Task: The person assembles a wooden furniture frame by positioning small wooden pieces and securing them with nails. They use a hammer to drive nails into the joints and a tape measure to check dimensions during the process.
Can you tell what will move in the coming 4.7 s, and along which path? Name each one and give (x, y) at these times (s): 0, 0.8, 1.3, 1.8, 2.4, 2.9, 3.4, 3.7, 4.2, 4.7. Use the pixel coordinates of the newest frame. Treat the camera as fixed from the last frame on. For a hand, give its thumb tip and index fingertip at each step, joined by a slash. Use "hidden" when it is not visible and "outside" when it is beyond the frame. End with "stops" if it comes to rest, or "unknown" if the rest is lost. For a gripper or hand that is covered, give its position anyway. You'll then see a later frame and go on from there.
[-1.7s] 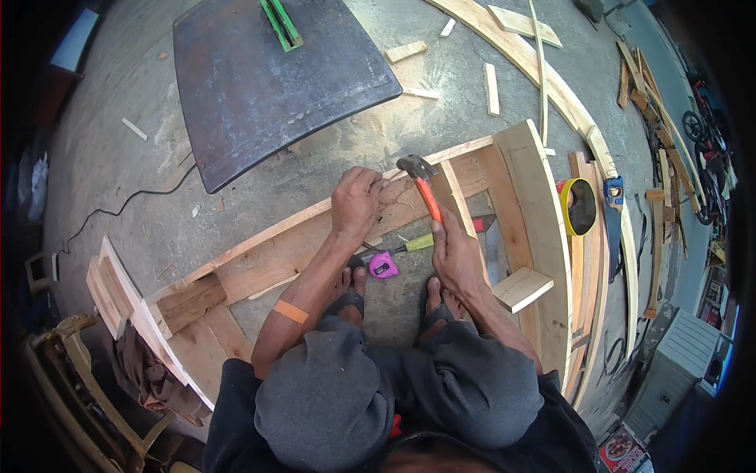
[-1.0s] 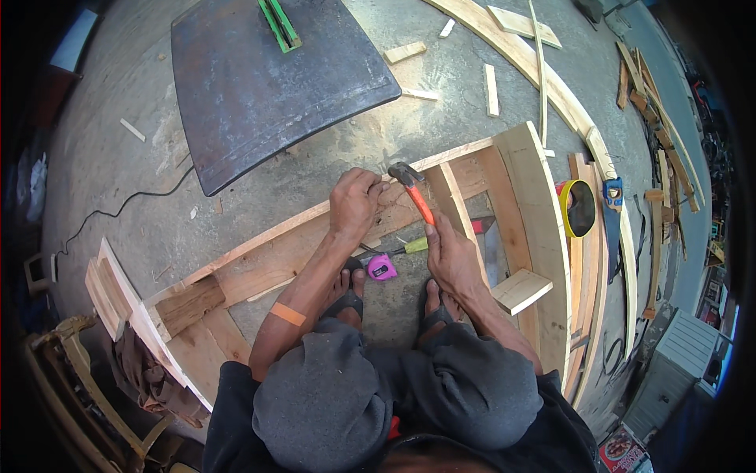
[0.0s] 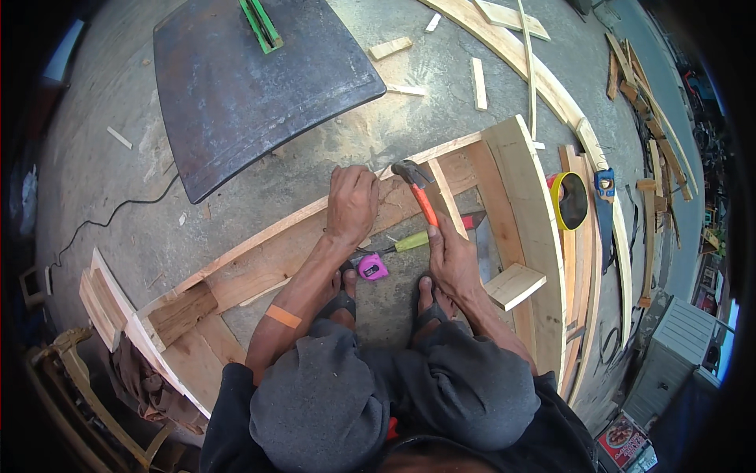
claw hammer with orange handle: (424, 205) (417, 200) (414, 200) (413, 199) (446, 201) (460, 206) (463, 208) (435, 208) (414, 204) (422, 202)
metal nail: (382, 173) (380, 171) (378, 173) (378, 171) (397, 197) (397, 182) (397, 166) (384, 167) (377, 169) (378, 170)
left hand: (376, 182)/(374, 178) (372, 176)/(374, 171) (371, 173)/(367, 170) (371, 172)/(368, 169) (392, 177)/(399, 166) (396, 205)/(400, 197) (389, 183)/(384, 172) (371, 169)/(371, 163) (369, 174)/(365, 170) (369, 174)/(366, 168)
right hand: (431, 228)/(432, 212) (425, 225)/(427, 213) (421, 223)/(423, 209) (422, 221)/(423, 206) (451, 227)/(451, 215) (465, 233)/(463, 221) (464, 234)/(463, 221) (441, 234)/(441, 223) (420, 226)/(424, 212) (422, 224)/(428, 208)

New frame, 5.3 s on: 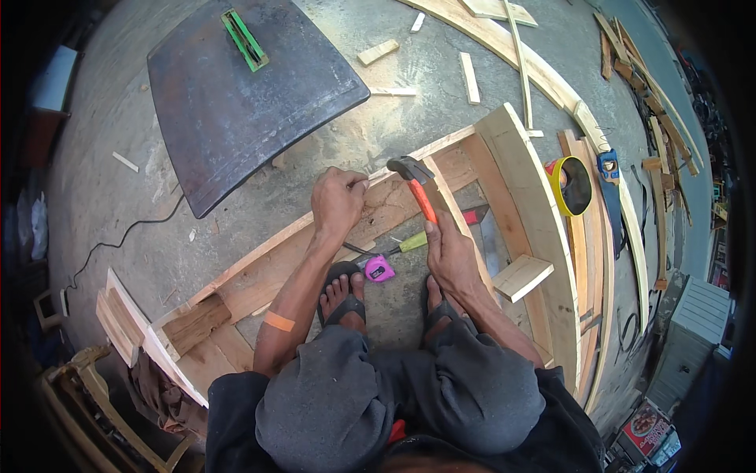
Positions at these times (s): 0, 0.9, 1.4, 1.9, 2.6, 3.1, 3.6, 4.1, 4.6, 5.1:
claw hammer with orange handle: (423, 201) (412, 201) (406, 203) (411, 197) (406, 200) (416, 199) (412, 203) (417, 202) (407, 208) (420, 197)

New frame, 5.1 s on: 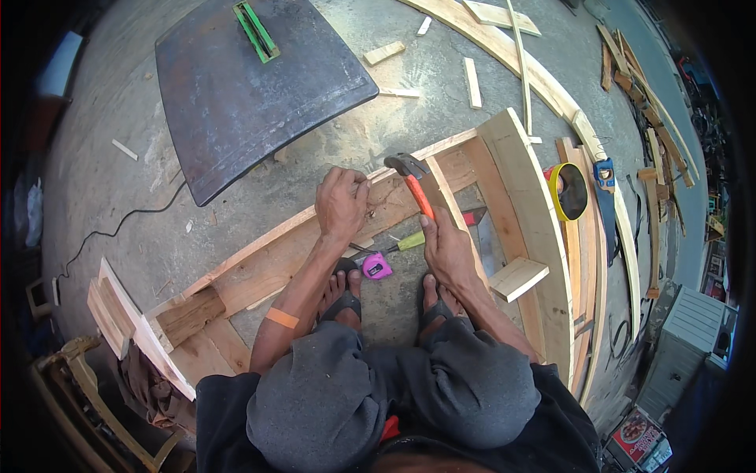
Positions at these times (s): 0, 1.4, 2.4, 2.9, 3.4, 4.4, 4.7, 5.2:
claw hammer with orange handle: (419, 196) (407, 203) (496, 242) (608, 299) (590, 294) (586, 278) stops
metal nail: (373, 179) (372, 177) (508, 228) (565, 256) (546, 258) stops
left hand: (367, 184)/(361, 181) (364, 182)/(360, 179) (378, 168)/(374, 152) (562, 247)/(559, 242) (542, 248)/(539, 245) (540, 254)/(534, 250) stops
right hand: (422, 220)/(430, 215) (416, 225)/(423, 219) (503, 272)/(499, 265) (604, 314)/(587, 309) (588, 310)/(575, 310) (591, 298)/(586, 283) stops

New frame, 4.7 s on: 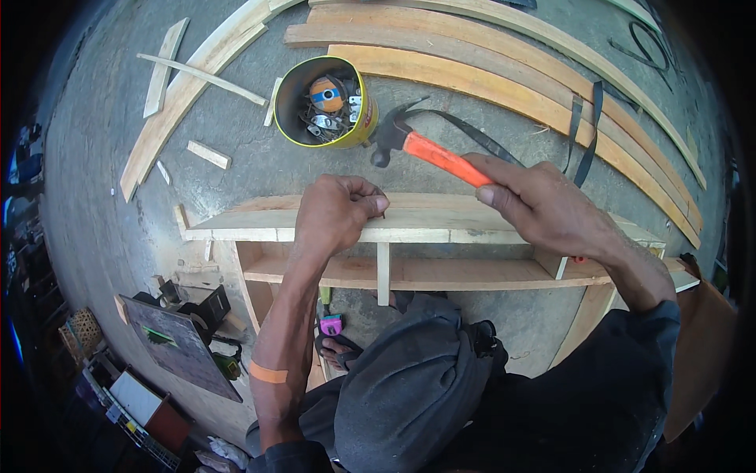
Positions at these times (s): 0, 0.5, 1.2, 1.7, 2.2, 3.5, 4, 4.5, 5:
claw hammer with orange handle: (446, 161) (448, 175) (481, 80) (447, 165) (534, 22) (515, 5) (448, 143) (474, 95) (514, 46)
left hand: (379, 203)/(374, 202) (385, 206)/(377, 202) (344, 218)/(339, 223) (343, 217)/(340, 226) stops
right hand: (485, 194)/(471, 161) (486, 197)/(474, 161) (496, 159)/(483, 129) (497, 162)/(484, 132) (538, 74)/(522, 56) (499, 83)/(483, 78) (495, 117)/(486, 116) (498, 132)/(490, 133) (506, 87)/(496, 93)

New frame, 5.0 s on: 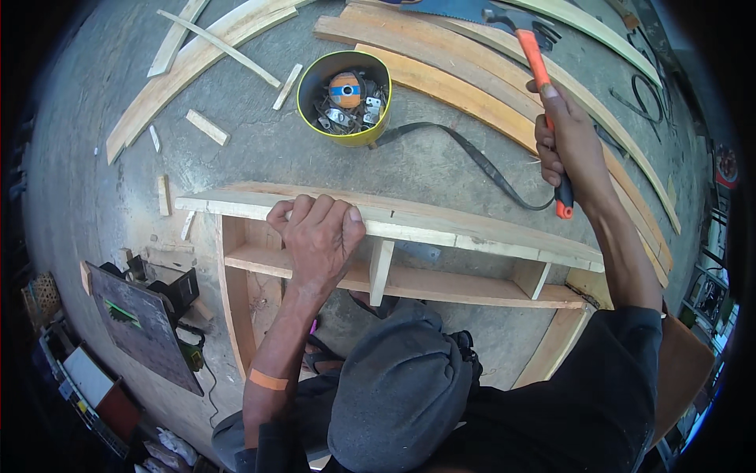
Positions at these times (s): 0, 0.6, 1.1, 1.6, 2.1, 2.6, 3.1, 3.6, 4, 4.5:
claw hammer with orange handle: (539, 73) (531, 55) (463, 120) (449, 198) (447, 189) (460, 150) (455, 206) (474, 116) (442, 268) (389, 390)
left hand: (355, 203)/(345, 214) (354, 203)/(345, 210) (352, 202)/(345, 209) (352, 206)/(345, 212) (389, 274)/(371, 251) (394, 264)/(378, 249) (398, 263)/(379, 250) (407, 254)/(376, 229) (388, 212)/(394, 207) (401, 191)/(417, 197)
right hand: (526, 106)/(512, 110) (514, 91)/(503, 101) (503, 123)/(497, 129) (485, 155)/(490, 169) (473, 202)/(471, 202) (492, 155)/(492, 156) (494, 157)/(499, 162) (493, 142)/(495, 152) (480, 295)/(462, 260) (428, 390)/(405, 374)

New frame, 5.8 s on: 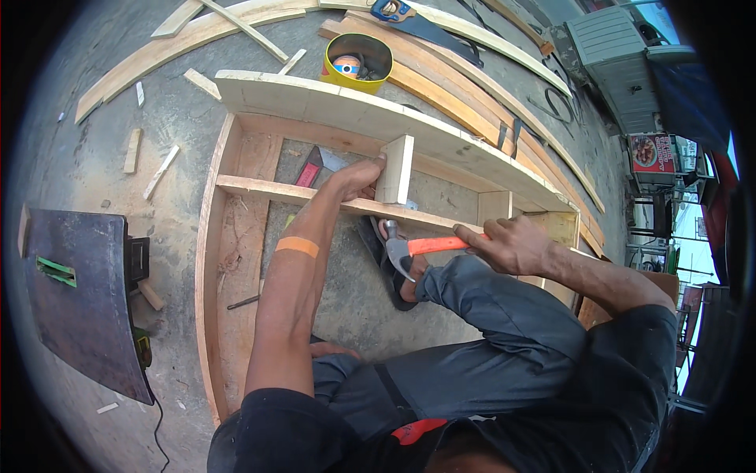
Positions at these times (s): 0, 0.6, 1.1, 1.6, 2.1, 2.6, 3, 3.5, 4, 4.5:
claw hammer with orange handle: (439, 245) (432, 294) (434, 264) (446, 220) (444, 214) (440, 224) (453, 227) (492, 126) (454, 119) (526, 44)
left hand: (385, 156)/(384, 173) (384, 157)/(387, 177) (386, 153)/(388, 176) (384, 154)/(390, 179) (383, 153)/(389, 177) (381, 156)/(386, 178) (382, 150)/(375, 165) (390, 187)/(378, 162) (400, 189)/(383, 182) (404, 191)/(389, 179)
right hand: (486, 250)/(461, 237) (478, 262)/(454, 252) (480, 243)/(457, 233) (484, 230)/(463, 215) (477, 242)/(462, 225) (475, 237)/(461, 221) (485, 236)/(477, 213) (515, 145)/(499, 145) (482, 118)/(469, 125) (520, 64)/(507, 76)

